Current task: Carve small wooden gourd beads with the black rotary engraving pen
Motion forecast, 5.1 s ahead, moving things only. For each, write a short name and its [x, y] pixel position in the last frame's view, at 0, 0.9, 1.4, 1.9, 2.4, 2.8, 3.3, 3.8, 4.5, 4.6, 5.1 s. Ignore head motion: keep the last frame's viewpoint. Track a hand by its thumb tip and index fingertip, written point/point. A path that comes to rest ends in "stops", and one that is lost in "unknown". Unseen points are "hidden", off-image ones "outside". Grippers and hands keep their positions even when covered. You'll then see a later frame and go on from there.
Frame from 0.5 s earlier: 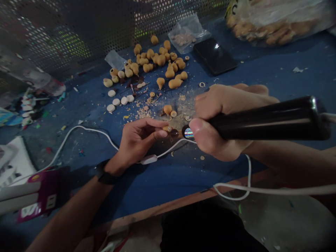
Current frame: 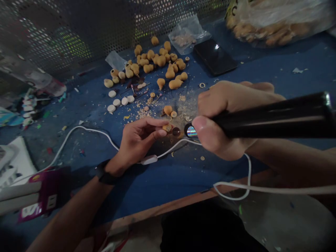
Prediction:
black rotary engraving pen: [258, 121] [258, 125] [260, 127] [260, 128] [259, 126] [260, 127] [261, 128] [257, 126] [261, 130] [257, 126] [258, 126]
left hand: [174, 133]/[167, 126] [176, 136]/[166, 127] [175, 136]/[167, 130] [175, 135]/[168, 130] [177, 137]/[169, 131] [176, 136]/[169, 130] [178, 137]/[169, 130] [177, 138]/[168, 131] [178, 140]/[165, 133] stops

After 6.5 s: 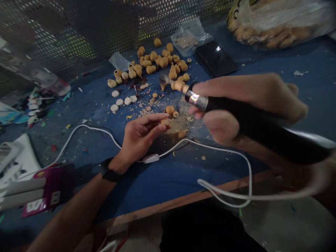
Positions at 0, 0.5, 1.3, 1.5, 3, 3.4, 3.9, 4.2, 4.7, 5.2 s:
black rotary engraving pen: [247, 122] [161, 155] [154, 165] [153, 162] [171, 112] [169, 112] [163, 113] stops
small wooden gourd bead: [165, 123] [129, 106] [115, 107] [117, 107] [123, 108] [128, 109] [137, 117] [138, 118] [137, 120] [137, 122]
white power cord with inline switch: [151, 159] [145, 164] [144, 165] [144, 167] [153, 165] stops
left hand: [172, 126]/[168, 118] [127, 103]/[127, 101] [112, 101]/[113, 100] [114, 102]/[116, 101] [123, 108]/[125, 102] [127, 111]/[131, 103] [144, 122]/[140, 111] [146, 125]/[139, 112] [146, 127]/[139, 115] [146, 127]/[141, 118]
right hand: [194, 113]/[170, 105] [157, 155]/[149, 161] [157, 170]/[144, 172] [161, 171]/[143, 172] [145, 109]/[148, 111] [144, 111]/[140, 113] [145, 114]/[136, 116] [146, 115]/[133, 119] [142, 119]/[138, 122] [144, 122]/[140, 123]

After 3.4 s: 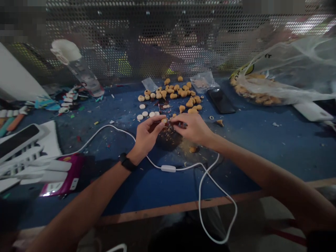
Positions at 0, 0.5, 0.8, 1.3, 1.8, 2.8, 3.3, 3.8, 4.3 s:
small wooden gourd bead: [164, 121] [173, 128] [173, 129] [174, 130] [174, 131] [173, 128] [174, 130] stops
left hand: [167, 122]/[166, 117] [178, 133]/[174, 124] [179, 135]/[174, 125] [181, 136]/[175, 127] [181, 136]/[176, 129] [175, 129]/[173, 124] [178, 132]/[173, 126] [182, 137]/[174, 128] [182, 139]/[174, 128]
right hand: [172, 124]/[168, 125] [179, 127]/[173, 127] [181, 128]/[172, 129] [178, 130]/[174, 131] [177, 132]/[173, 133] [178, 129]/[175, 128] [177, 131]/[175, 132] [177, 132]/[174, 134] [178, 132]/[176, 135]

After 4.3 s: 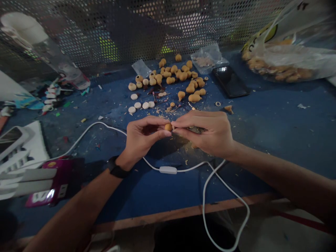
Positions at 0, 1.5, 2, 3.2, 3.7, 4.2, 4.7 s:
black rotary engraving pen: [200, 125] [200, 125] [200, 125] [200, 125] [204, 118] [211, 106] [211, 107]
small wooden gourd bead: [168, 127] [168, 128] [169, 126] [161, 116] [165, 123] [192, 171] [191, 167]
white power cord with inline switch: [168, 170] [168, 170] [168, 170] [167, 170] [171, 171] [198, 175] [197, 175]
left hand: [179, 138]/[168, 123] [178, 137]/[168, 125] [176, 131]/[168, 121] [164, 117]/[159, 111] [166, 120]/[169, 122] [195, 174]/[189, 166] [199, 175]/[185, 167]
right hand: [173, 128]/[169, 133] [173, 128]/[169, 134] [176, 120]/[172, 123] [159, 178]/[171, 167] [194, 120]/[200, 113] [196, 106]/[198, 101] [196, 108]/[196, 100]

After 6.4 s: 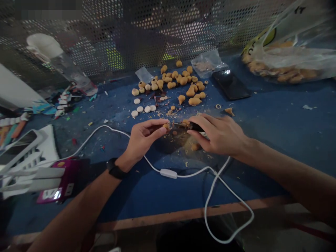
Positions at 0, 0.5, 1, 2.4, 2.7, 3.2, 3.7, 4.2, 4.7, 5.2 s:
black rotary engraving pen: [196, 127] [202, 130] [200, 132] [199, 136] [200, 132] [200, 132] [200, 133] stops
small wooden gourd bead: [166, 127] [171, 130] [172, 132] [172, 131] [172, 131] [173, 134] [173, 135] stops
left hand: [169, 127]/[167, 122] [173, 130]/[174, 126] [176, 133]/[175, 129] [176, 130]/[174, 127] [176, 133]/[174, 127] [181, 141]/[175, 132] [182, 137]/[174, 133] [179, 141]/[177, 134] stops
right hand: [189, 130]/[186, 123] [195, 136]/[187, 124] [194, 137]/[187, 127] [195, 139]/[190, 133] [194, 136]/[189, 125] [194, 136]/[189, 127] [194, 136]/[190, 127] [194, 137]/[190, 129] [194, 137]/[191, 132] [194, 136]/[192, 132]

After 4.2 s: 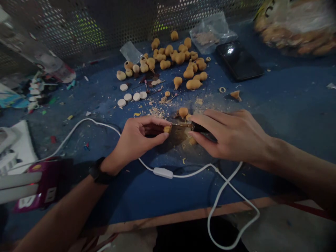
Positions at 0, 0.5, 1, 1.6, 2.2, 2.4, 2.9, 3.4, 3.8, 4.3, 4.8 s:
right hand: [192, 131]/[187, 121] [192, 130]/[188, 124] [191, 130]/[189, 124] [191, 130]/[190, 126] stops

